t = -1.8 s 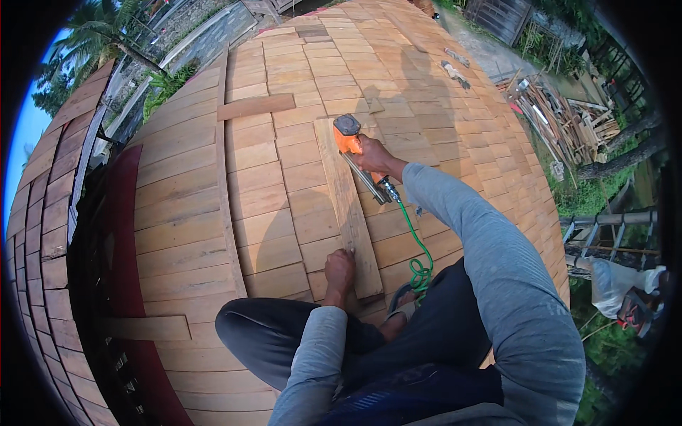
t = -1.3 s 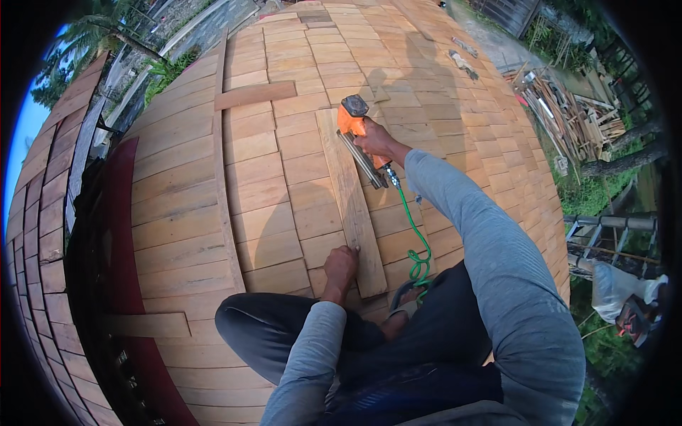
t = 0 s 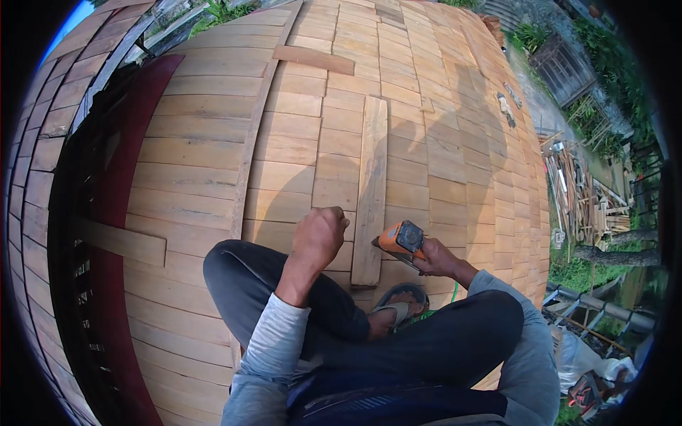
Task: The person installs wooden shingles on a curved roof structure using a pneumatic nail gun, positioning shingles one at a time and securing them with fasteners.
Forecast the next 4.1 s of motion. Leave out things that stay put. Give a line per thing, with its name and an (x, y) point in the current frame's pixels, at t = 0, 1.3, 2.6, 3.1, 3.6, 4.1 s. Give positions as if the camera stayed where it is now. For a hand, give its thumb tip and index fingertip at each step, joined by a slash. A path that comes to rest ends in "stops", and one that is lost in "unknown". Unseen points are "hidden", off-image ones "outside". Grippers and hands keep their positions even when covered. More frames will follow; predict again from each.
orange pneumatic nail gun: (405, 244) (389, 170) (399, 162) (407, 158) (411, 164) (378, 198)
green coiled air hose: (428, 312) outside outside outside outside hidden
left hand: (346, 225)/(338, 223) (255, 399)/(241, 399) (258, 404)/(244, 398) (262, 397)/(247, 389) (228, 378)/(213, 382) (215, 236)/(202, 222)
right hand: (415, 257)/(410, 240) (408, 177)/(387, 159) (413, 182)/(399, 156) (420, 178)/(404, 156) (424, 175)/(406, 155) (392, 205)/(384, 190)

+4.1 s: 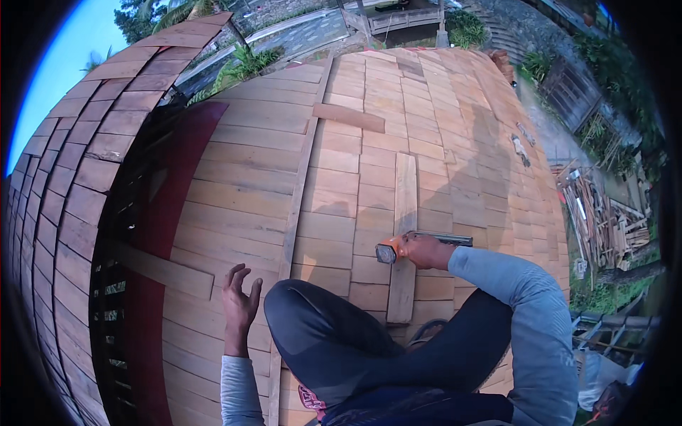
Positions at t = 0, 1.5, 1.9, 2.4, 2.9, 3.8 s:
orange pneumatic nail gun: (401, 248) (391, 242) (408, 228) (389, 231) (345, 279) (262, 247)
green coiled air hose: hidden hidden (459, 323) (284, 422) (291, 417) hidden
left hand: (261, 281)/(250, 269) (241, 296)/(215, 279) (262, 318)/(242, 288) (272, 319)/(260, 293) (270, 309)/(257, 281) outside
right hand: (414, 254)/(406, 241) (408, 251)/(403, 242) (417, 241)/(416, 229) (384, 236)/(392, 228) (333, 294)/(352, 278) (256, 264)/(259, 246)

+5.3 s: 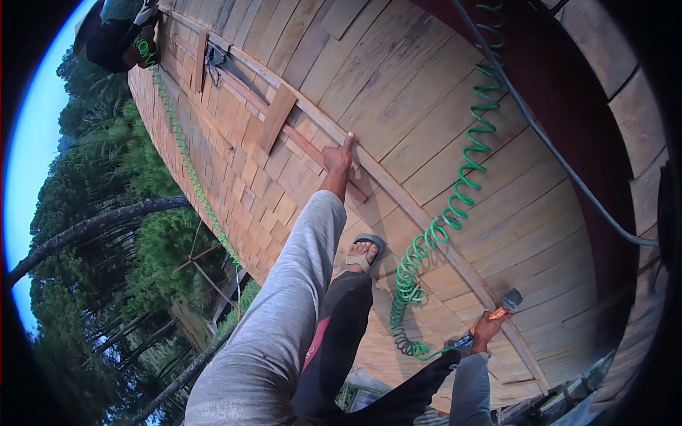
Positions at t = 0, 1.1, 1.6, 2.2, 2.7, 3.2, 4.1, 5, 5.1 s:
orange pneumatic nail gun: (499, 311) (497, 313) (500, 311) (496, 314) (498, 321) (497, 316) (466, 328) (409, 327) (411, 303)
green coiled air hose: (416, 261) (410, 265) (411, 269) (409, 264) (413, 264) (415, 276) (408, 266) (407, 291) (398, 277)
long wooden guide batten with cross tabs: (442, 245) (442, 245) (442, 245) (429, 232) (420, 227) (423, 222) (404, 205) (405, 211) (405, 211)
left hand: (358, 134)/(346, 147) (352, 127)/(346, 137) (348, 124)/(345, 137) (321, 100)/(314, 112) (321, 104)/(315, 117) (331, 102)/(333, 112) (323, 103)/(325, 118) (290, 90)/(282, 100) (272, 69)/(271, 82)
right hand: (491, 310)/(518, 312) (493, 298)/(503, 320) (495, 295)/(506, 321) (493, 299)/(503, 324) (493, 306)/(502, 332) (495, 304)/(501, 322) (460, 324)/(475, 327) (404, 321)/(409, 326) (410, 298)/(413, 303)

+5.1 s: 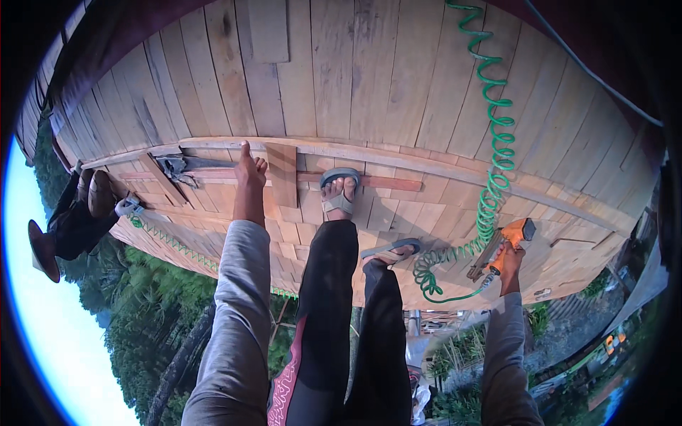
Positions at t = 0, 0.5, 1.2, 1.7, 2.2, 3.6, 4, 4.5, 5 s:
orange pneumatic nail gun: (509, 242) (514, 221) (503, 230) (518, 219) (522, 209) (529, 235) (443, 244) (329, 180) (327, 179)
green coiled air hose: (485, 229) (493, 219) (490, 214) (493, 216) (499, 206) (496, 224) (482, 212) (458, 209) (457, 205)
long wooden guide batten with cross tabs: (453, 171) (441, 172) (408, 195) (428, 170) (419, 148) (437, 162) (432, 162) (426, 160) (426, 159)
left hand: (246, 139)/(254, 150) (258, 132)/(259, 135) (260, 152)/(259, 156) (265, 121)/(270, 123) (300, 170)/(272, 168) (283, 115)/(279, 131) (289, 112)/(280, 134) stops
right hand: (506, 239)/(510, 241) (515, 204)/(515, 211) (518, 219)/(515, 223) (520, 200)/(519, 201) (518, 193)/(513, 196) (520, 225)/(530, 222) (442, 266)/(455, 231) (355, 198)/(333, 159) (358, 191)/(331, 154)

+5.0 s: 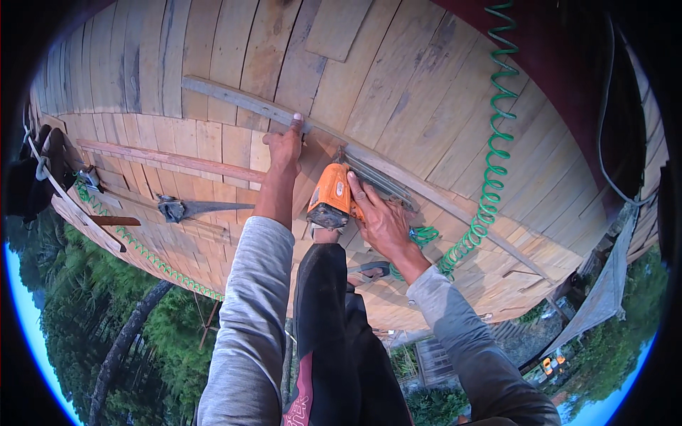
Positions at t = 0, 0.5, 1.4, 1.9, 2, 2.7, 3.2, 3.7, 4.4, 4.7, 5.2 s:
orange pneumatic nail gun: (338, 197) (331, 190) (383, 225) (439, 301) (437, 306) (440, 322) (484, 278) (460, 284) (492, 285) (524, 285) (546, 272)
green coiled air hose: (469, 240) (471, 239) (483, 254) (462, 257) (458, 256) (463, 270) (427, 252) (426, 274) (449, 270) (476, 268) (494, 256)
long wooden guide batten with cross tabs: (424, 190) (426, 191) (420, 185) (445, 205) (444, 202) (480, 251) (457, 258) (384, 249) (422, 239) (451, 236) (484, 225)
left hand: (298, 114)/(275, 137) (297, 115)/(277, 134) (313, 115)/(287, 131) (398, 168)/(390, 129) (403, 184)/(410, 154) (412, 222)/(415, 209) (382, 251)/(388, 238) (390, 268)/(396, 249) (402, 236)/(412, 216) (448, 234)/(460, 209) (491, 221)/(498, 206)
right hand: (365, 214)/(352, 172) (359, 209)/(344, 164) (393, 251)/(408, 208) (425, 318)/(432, 310) (422, 320)/(429, 313) (431, 325)/(439, 317) (483, 276)/(484, 277) (479, 277)/(472, 270) (510, 276)/(500, 269) (542, 273)/(533, 268) (562, 260)/(551, 257)

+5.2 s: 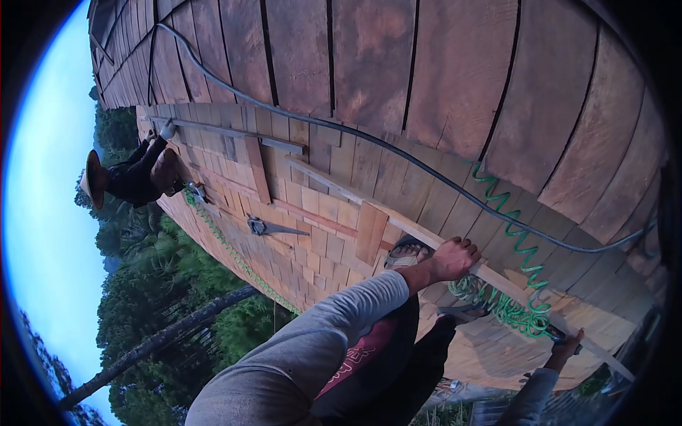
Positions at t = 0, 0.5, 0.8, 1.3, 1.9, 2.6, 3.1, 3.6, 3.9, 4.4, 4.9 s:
orange pneumatic nail gun: (564, 339) (575, 312) (575, 303) (576, 296) (579, 293) (589, 286) (580, 281) (577, 282) (580, 282) (579, 284) (580, 275)
green coiled air hose: (511, 312) (518, 291) (516, 285) (519, 278) (526, 278) (522, 273) (510, 270) (510, 272) (513, 272) (513, 271) (517, 263)
long wooden guide batten with cross tabs: (490, 276) (499, 246) (493, 237) (501, 237) (510, 235) (517, 218) (503, 217) (505, 226) (505, 222) (547, 245) (552, 235)
left hand: (466, 269)/(473, 255) (489, 256)/(492, 237) (490, 247)/(492, 228) (496, 244)/(496, 226) (501, 242)/(500, 223) (506, 227)/(511, 207) (497, 226)/(499, 205) (489, 227)/(489, 203) (482, 225)/(488, 197) (482, 226)/(490, 192) (493, 226)/(501, 197)
right hand: (585, 328)/(575, 323) (588, 297)/(579, 292) (588, 284)/(581, 281) (591, 278)/(584, 276) (595, 274)/(583, 273) (602, 260)/(590, 262) (586, 260)/(587, 257) (590, 258)/(587, 261) (592, 258)/(590, 258) (584, 254)/(577, 264) (584, 251)/(575, 259)

